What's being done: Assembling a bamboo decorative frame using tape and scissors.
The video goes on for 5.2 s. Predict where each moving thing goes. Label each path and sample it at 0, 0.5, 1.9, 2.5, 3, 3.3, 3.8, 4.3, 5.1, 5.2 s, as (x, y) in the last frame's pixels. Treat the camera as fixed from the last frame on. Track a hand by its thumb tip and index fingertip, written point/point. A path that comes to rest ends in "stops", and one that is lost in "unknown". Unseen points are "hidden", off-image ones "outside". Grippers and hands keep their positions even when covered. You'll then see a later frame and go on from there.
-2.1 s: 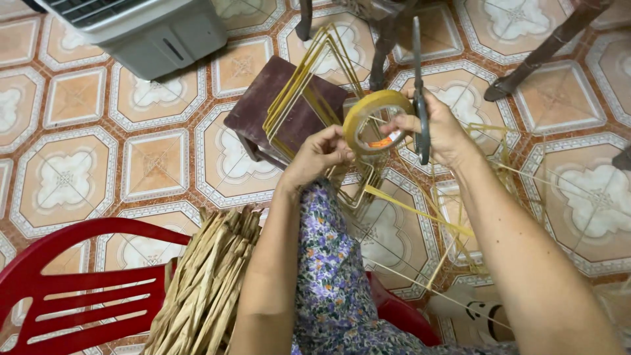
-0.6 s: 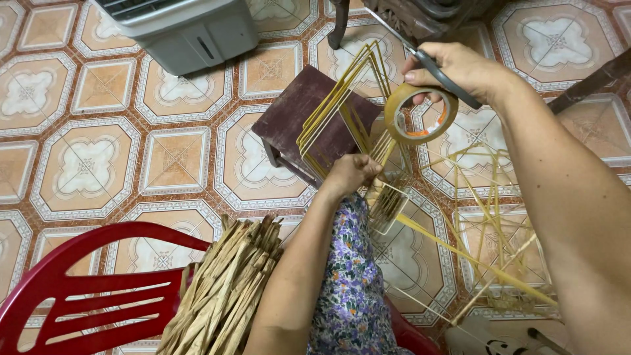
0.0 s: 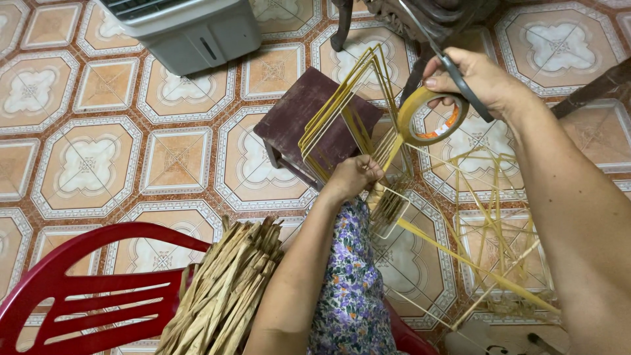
yellow tape roll: (433, 113) (438, 118) outside outside outside (613, 305) (605, 307) (598, 299) (594, 276) (594, 271)
black-handled scissors: (446, 61) (452, 71) outside outside outside outside outside outside outside outside
thin rectangular basket frame: (463, 261) (464, 262) (457, 276) (448, 269) (453, 270) (467, 270) (457, 266) (454, 254) (447, 240) (442, 239)
left hand: (382, 172)/(378, 178) (378, 170)/(378, 175) (364, 143)/(365, 151) (356, 141)/(356, 152) (357, 140)/(358, 153) (379, 143)/(380, 152) (510, 213)/(495, 211) (593, 260)/(598, 248) (488, 200)/(512, 185) (544, 226)/(578, 210)
right hand: (425, 81)/(425, 76) (431, 86)/(432, 82) outside outside outside outside outside outside outside outside

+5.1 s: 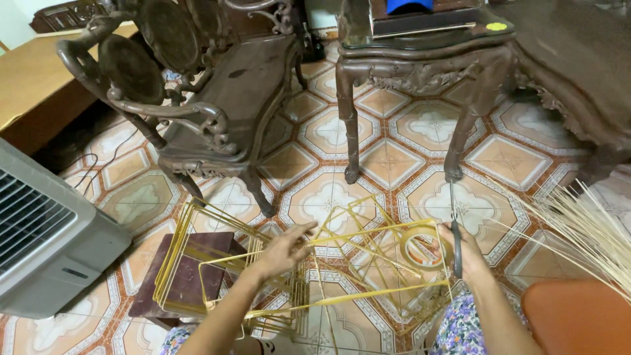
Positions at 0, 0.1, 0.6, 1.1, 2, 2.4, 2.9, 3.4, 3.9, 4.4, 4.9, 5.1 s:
yellow tape roll: (425, 248) (422, 245) (421, 217) (313, 307) (548, 334) (519, 347) (496, 330) (526, 346) (306, 288) (249, 295) (236, 305) (236, 298)
black-handled scissors: (456, 229) (454, 226) (454, 197) (298, 282) (607, 303) (575, 317) (555, 310) (543, 350) (336, 270) (285, 276) (267, 276) (267, 268)
thin rectangular basket frame: (330, 291) (326, 293) (317, 283) outside outside outside outside outside outside outside outside outside
left hand: (311, 248)/(321, 229) (344, 243)/(353, 221) (416, 193)/(414, 193) (278, 305)/(276, 314) outside outside outside outside/(486, 351) (182, 340)/(196, 354) (193, 319)/(199, 332) (189, 329)/(198, 339) (188, 320)/(197, 322)
right hand: (440, 227)/(438, 226) (440, 226)/(437, 224) (430, 198)/(437, 195) (295, 314)/(308, 273) (572, 333)/(569, 295) (546, 342)/(542, 310) (529, 333)/(527, 307) outside/(514, 324) (343, 295)/(327, 272) (277, 290)/(271, 282) (262, 280)/(253, 285) (261, 277)/(254, 278)

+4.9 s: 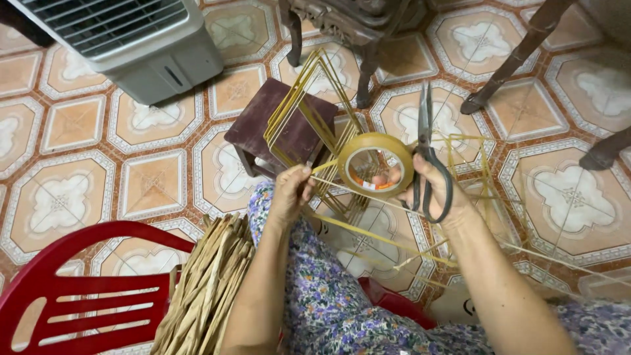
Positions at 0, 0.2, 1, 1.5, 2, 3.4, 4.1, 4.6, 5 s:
yellow tape roll: (376, 166) (379, 159) (375, 151) (540, 220) outside (601, 274) (574, 257) outside (492, 233)
black-handled scissors: (426, 153) (431, 144) (427, 140) (589, 193) outside outside (611, 259) outside (560, 203)
thin rectangular basket frame: (424, 247) (423, 241) (429, 236) (434, 242) (425, 246) (438, 239) (417, 235) (504, 257) (489, 276)
left hand: (306, 167)/(311, 180) (312, 159)/(317, 164) (303, 158)/(303, 165) (312, 170)/(312, 174) (299, 166)/(298, 169) (445, 212)/(444, 207) (564, 255)/(559, 253) outside (444, 209)/(448, 217)
right hand: (419, 154)/(401, 155) (422, 150)/(406, 148) (411, 140)/(398, 145) (564, 207)/(556, 195) outside (607, 271)/(609, 267) (581, 260)/(582, 250) outside (530, 223)/(521, 204)

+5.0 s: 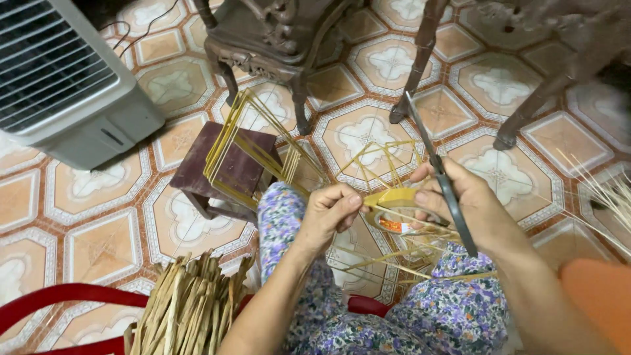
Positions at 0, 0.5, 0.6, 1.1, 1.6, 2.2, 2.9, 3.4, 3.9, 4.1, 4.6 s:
yellow tape roll: (399, 210) (494, 218) (540, 219) (531, 254) (536, 261) (561, 236) (499, 197) (498, 197) (504, 210) (503, 207) (499, 174)
black-handled scissors: (440, 173) (566, 164) (569, 178) (581, 237) (589, 246) (612, 207) (608, 165) (537, 292) (504, 265) (497, 257) (493, 251)
thin rectangular basket frame: (404, 247) (418, 240) (420, 239) (424, 238) (429, 239) (428, 243) (409, 259) stops
left hand: (358, 199)/(365, 205) (361, 199)/(364, 202) (365, 203)/(367, 204) (371, 205)/(378, 185) (408, 216)/(407, 212) (430, 222)/(414, 207) (448, 226)/(471, 206) (450, 226)/(473, 199) (450, 230)/(473, 210) (448, 227)/(471, 206) (451, 203)/(468, 181)
right hand: (422, 194)/(416, 180) (502, 214)/(489, 181) (526, 200)/(514, 171) (537, 221)/(539, 210) (554, 264)/(555, 249) (560, 257)/(565, 225) (558, 190)/(564, 167) (529, 349)/(542, 296) (479, 302)/(508, 267) (480, 301)/(512, 255) (472, 278)/(497, 252)

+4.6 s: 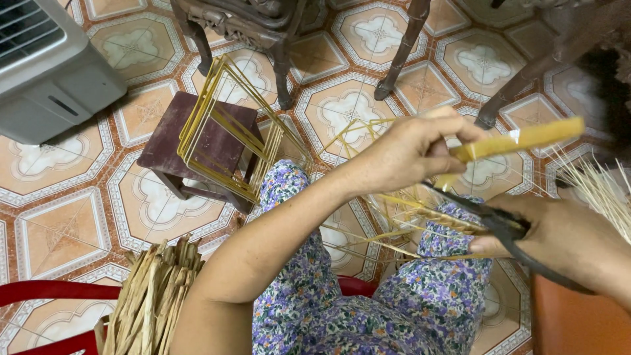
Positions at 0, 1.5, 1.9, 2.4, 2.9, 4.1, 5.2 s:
yellow tape roll: (516, 140) (227, 154) (226, 154) (214, 158) (209, 168) (196, 167) (193, 110)
black-handled scissors: (493, 220) (461, 219) (458, 213) (374, 170) (254, 143) (356, 87) (446, 186)
thin rectangular basket frame: (414, 232) (411, 185) (391, 166) stops
thin rectangular basket frame: hidden hidden hidden hidden (262, 136) (352, 127) (363, 180)
left hand: (463, 172)/(483, 148) (247, 175)/(236, 169) (245, 175)/(235, 169) (237, 176)/(226, 173) (234, 182)/(223, 179) (225, 182)/(212, 179) (223, 121)/(209, 120)
right hand: (475, 246)/(494, 220) (468, 214)/(457, 207) (448, 204)/(442, 201) (367, 167)/(370, 163) (250, 149)/(255, 140) (347, 97)/(352, 84) (435, 170)/(438, 172)

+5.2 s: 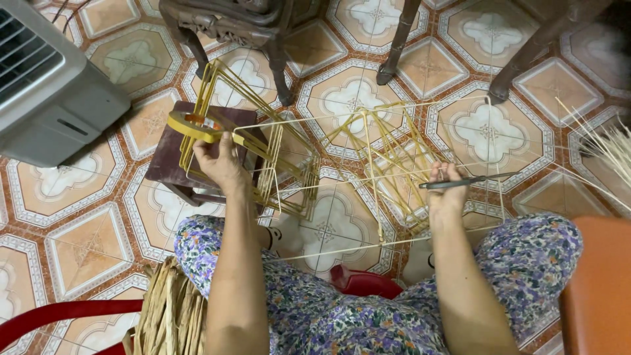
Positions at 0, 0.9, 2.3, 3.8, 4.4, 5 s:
yellow tape roll: (195, 126) (224, 136) (365, 195) (385, 175) (374, 189) (356, 204)
black-handled scissors: (465, 181) (465, 207) (412, 173) (417, 168) (420, 170) (393, 185)
thin rectangular basket frame: (375, 182) (381, 192) (389, 198) (392, 199) (392, 199) (393, 193)
left hand: (226, 134)/(212, 134) (241, 143)/(229, 140) (285, 190)/(287, 180) (360, 208)/(368, 198) (329, 204)/(326, 196) (288, 189)/(288, 179)
right hand: (452, 165)/(455, 166) (454, 196)/(449, 193) (390, 188)/(388, 174) (415, 166)/(403, 166) (409, 176)/(401, 169) (376, 197)/(375, 185)

